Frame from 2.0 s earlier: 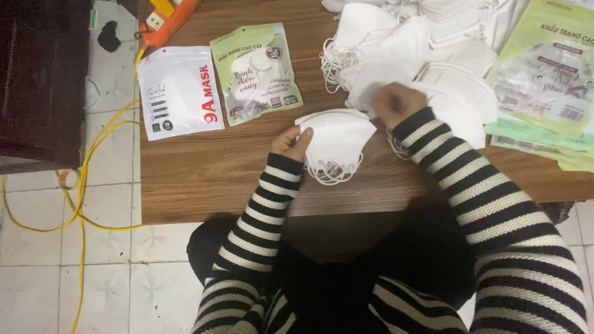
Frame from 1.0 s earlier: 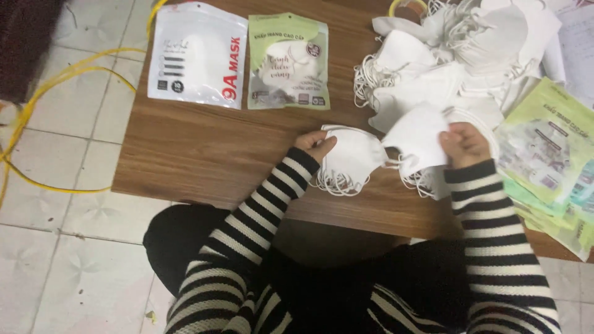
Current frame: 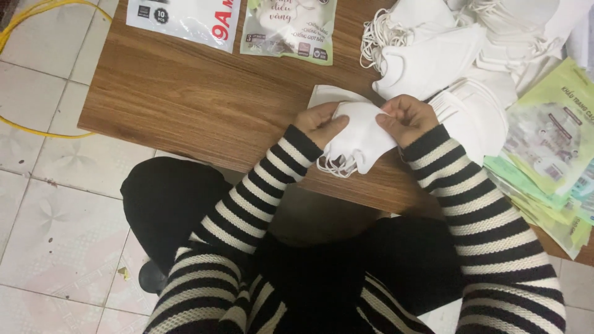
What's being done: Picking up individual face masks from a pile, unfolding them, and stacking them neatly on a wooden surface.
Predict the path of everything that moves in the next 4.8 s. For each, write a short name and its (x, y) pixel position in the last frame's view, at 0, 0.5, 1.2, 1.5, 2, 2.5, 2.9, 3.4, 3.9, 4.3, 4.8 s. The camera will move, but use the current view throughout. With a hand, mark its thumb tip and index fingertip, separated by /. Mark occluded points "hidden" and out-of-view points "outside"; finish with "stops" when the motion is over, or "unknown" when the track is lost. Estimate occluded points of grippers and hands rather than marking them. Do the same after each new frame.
stack of white face masks: (336, 116) (307, 87) (354, 114) (353, 114) (358, 120) (348, 115) (358, 130) (365, 132) stops
bundle of white face masks: hidden (344, 127) (434, 93) (429, 88) (429, 88) hidden hidden hidden hidden hidden hidden
white face mask: hidden hidden hidden (434, 83) (433, 85) (426, 111) (380, 130) (375, 130) (370, 130) (380, 135) hidden
left hand: (346, 117)/(349, 109) (297, 82)/(297, 68) (326, 103)/(329, 89) (327, 105)/(332, 93) (331, 107)/(336, 93) (325, 105)/(328, 91) (339, 106)/(348, 103) (346, 109)/(352, 105) (341, 108)/(348, 104) (340, 107)/(351, 106) (344, 119)/(348, 107)
right hand: (380, 116)/(384, 114) (350, 132)/(370, 98) (450, 101)/(473, 72) (453, 100)/(463, 85) (456, 91)/(471, 82) (458, 111)/(467, 95) (402, 122)/(405, 110) (392, 123)/(398, 111) (399, 115)/(402, 113) (405, 115)/(408, 113) (442, 98)/(468, 66)

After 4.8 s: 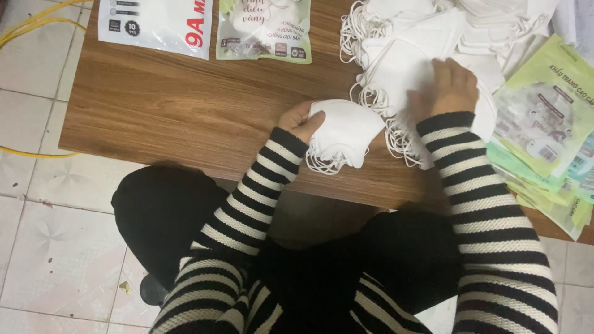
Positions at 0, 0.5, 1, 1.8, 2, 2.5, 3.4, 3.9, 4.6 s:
white face mask: (405, 72) (400, 79) (363, 126) hidden hidden hidden hidden hidden hidden
white face mask: hidden hidden hidden (403, 72) (403, 72) (402, 73) (353, 127) (352, 132) hidden
left hand: (320, 116)/(324, 105) (319, 112)/(322, 105) (320, 109)/(325, 103) (323, 114)/(325, 106) (323, 114)/(326, 105) (323, 113)/(325, 104) (322, 110)/(323, 104) (331, 118)/(328, 99) (322, 118)/(335, 111)
right hand: (414, 92)/(435, 61) (434, 79)/(437, 75) (387, 120)/(390, 116) (417, 99)/(436, 71) (423, 96)/(435, 69) (422, 97)/(432, 68) (378, 120)/(381, 110) (377, 112)/(379, 106) (425, 91)/(428, 79)

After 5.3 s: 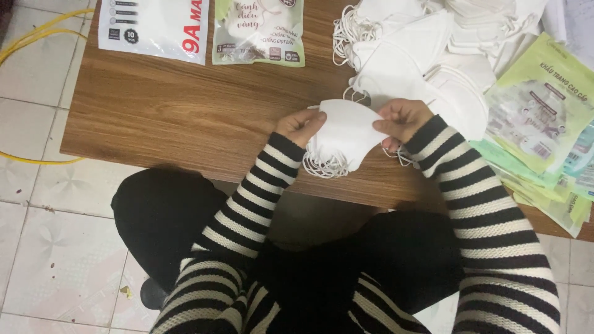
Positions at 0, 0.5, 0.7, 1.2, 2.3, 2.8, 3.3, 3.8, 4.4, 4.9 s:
stack of white face masks: (338, 137) (340, 133) (336, 133) (332, 123) (337, 133) (323, 128) (331, 135) (329, 137) (405, 90) (399, 88)
white face mask: (392, 74) (394, 76) (389, 78) (403, 86) (345, 129) (367, 118) (335, 121) (298, 95) (332, 107) (332, 113)
left hand: (321, 116)/(325, 112) (318, 116)/(322, 114) (317, 116)/(318, 114) (305, 110)/(307, 101) (312, 107)/(321, 106) (295, 98)/(304, 98) (314, 107)/(311, 92) (276, 87)/(282, 76) (298, 101)/(300, 87) (305, 103)/(304, 92)
right hand: (378, 124)/(379, 121) (408, 99)/(431, 74) (411, 95)/(422, 83) (441, 83)/(445, 81) (369, 133)/(374, 115) (405, 114)/(406, 106) (375, 113)/(374, 115) (327, 139)/(345, 107) (412, 92)/(432, 58) (413, 90)/(425, 63)

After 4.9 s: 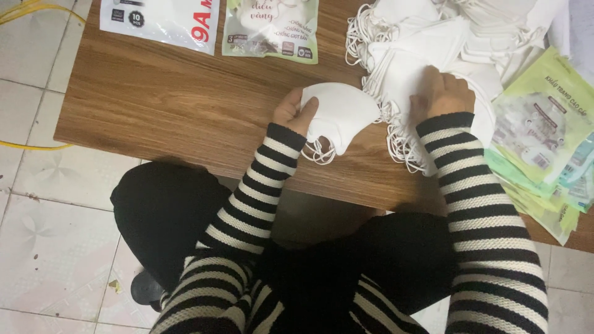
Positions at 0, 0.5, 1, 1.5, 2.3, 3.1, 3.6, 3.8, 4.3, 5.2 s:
white face mask: (339, 113) (335, 112) (329, 117) (343, 121) (335, 112) (346, 123) (348, 124) (348, 123) (347, 122) (339, 119)
white face mask: (407, 82) (406, 85) (367, 115) (352, 120) hidden hidden hidden hidden hidden hidden
white face mask: hidden hidden hidden (409, 71) (418, 80) (352, 121) hidden hidden hidden hidden
left hand: (312, 102)/(311, 90) (313, 96)/(318, 90) (318, 97)/(326, 92) (325, 101)/(332, 97) (311, 100)/(317, 91) (324, 102)/(329, 100) (325, 103)/(330, 101) (325, 103)/(331, 100) (326, 103)/(330, 98) (318, 106)/(321, 96)
right hand: (418, 96)/(432, 70) (430, 79)/(436, 71) (383, 102)/(387, 97) (385, 88)/(390, 84) (449, 78)/(456, 76) (409, 90)/(418, 81) (416, 99)/(439, 72) (422, 96)/(438, 71) (435, 90)/(440, 77) (438, 84)/(445, 78)

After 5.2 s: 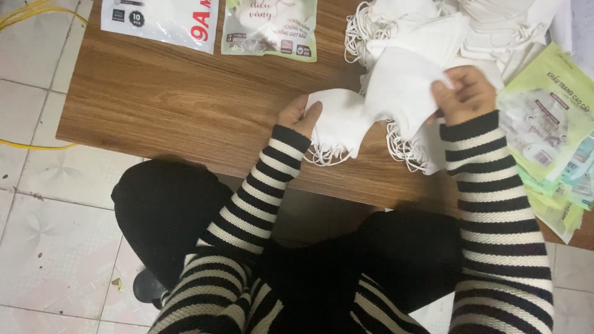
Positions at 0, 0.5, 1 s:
white face mask: (405, 89) (354, 125) (351, 125)
right hand: (436, 85)/(444, 79) (374, 113)/(379, 112) (414, 103)/(438, 69)

